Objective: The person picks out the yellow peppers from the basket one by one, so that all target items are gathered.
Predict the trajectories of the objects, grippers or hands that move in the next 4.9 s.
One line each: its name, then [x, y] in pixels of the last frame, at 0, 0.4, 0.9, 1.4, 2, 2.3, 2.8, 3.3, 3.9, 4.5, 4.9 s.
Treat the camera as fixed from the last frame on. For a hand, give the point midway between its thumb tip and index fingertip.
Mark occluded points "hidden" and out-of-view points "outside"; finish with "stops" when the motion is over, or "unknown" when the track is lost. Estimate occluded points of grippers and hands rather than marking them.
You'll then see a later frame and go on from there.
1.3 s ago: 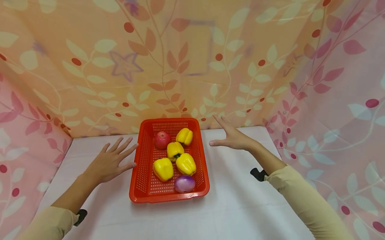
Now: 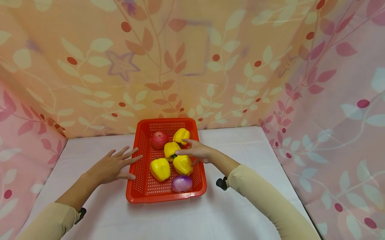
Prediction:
yellow bell pepper: [183, 165] [183, 165] [183, 165] [183, 165] [183, 165] [182, 165] [182, 164] [183, 157] [203, 135] [230, 132] [238, 137]
right hand: [178, 146] [178, 149] [177, 151] [178, 154] [179, 158] [178, 159] [178, 158] [179, 151] [203, 127] [231, 125] [239, 130]

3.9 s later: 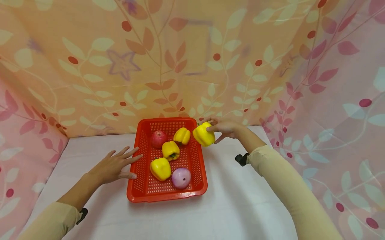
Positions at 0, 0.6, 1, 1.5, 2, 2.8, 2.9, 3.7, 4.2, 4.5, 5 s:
yellow bell pepper: [204, 135] [230, 131] [238, 137] [243, 142] [248, 147] stops
right hand: [204, 126] [232, 125] [240, 130] [245, 135] [250, 141] [250, 139] [249, 137] [220, 129] [201, 128] [190, 133] [173, 147]

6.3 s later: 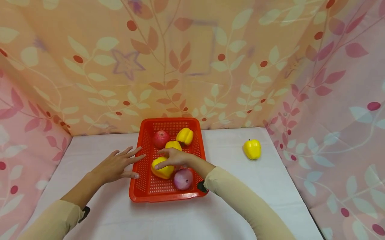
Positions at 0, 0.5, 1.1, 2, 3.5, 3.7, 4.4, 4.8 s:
yellow bell pepper: [162, 169] [160, 170] [160, 170] [179, 143] [223, 140] [226, 143] [229, 149] [231, 150]
right hand: [154, 161] [152, 166] [152, 167] [176, 139] [223, 134] [226, 137] [229, 142] [230, 143]

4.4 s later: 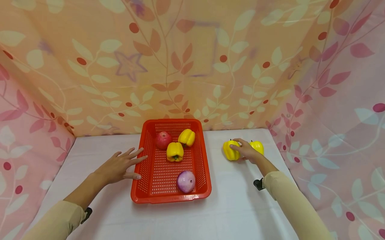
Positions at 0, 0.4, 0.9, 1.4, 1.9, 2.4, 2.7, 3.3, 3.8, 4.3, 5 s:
right hand: [231, 144] [232, 145] [233, 144] [236, 141] [233, 125] [207, 123] [194, 127] [178, 136] [171, 140] [169, 143] [170, 145]

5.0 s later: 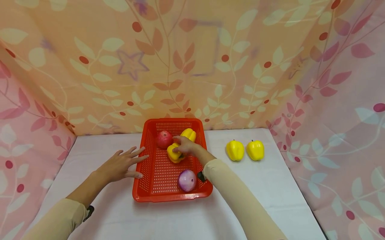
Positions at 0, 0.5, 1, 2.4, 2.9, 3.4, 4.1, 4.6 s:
yellow bell pepper: [176, 153] [176, 153] [177, 155] [224, 146] [246, 153] [258, 162] [260, 169] [260, 169]
right hand: [171, 144] [170, 147] [171, 149] [222, 139] [246, 147] [258, 156] [260, 163] [260, 163]

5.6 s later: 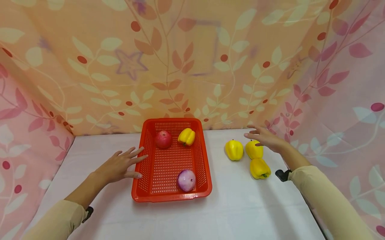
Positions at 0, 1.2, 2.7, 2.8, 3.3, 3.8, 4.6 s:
right hand: [246, 131] [192, 124] [182, 132] [182, 133] [182, 134] [182, 134] [188, 126]

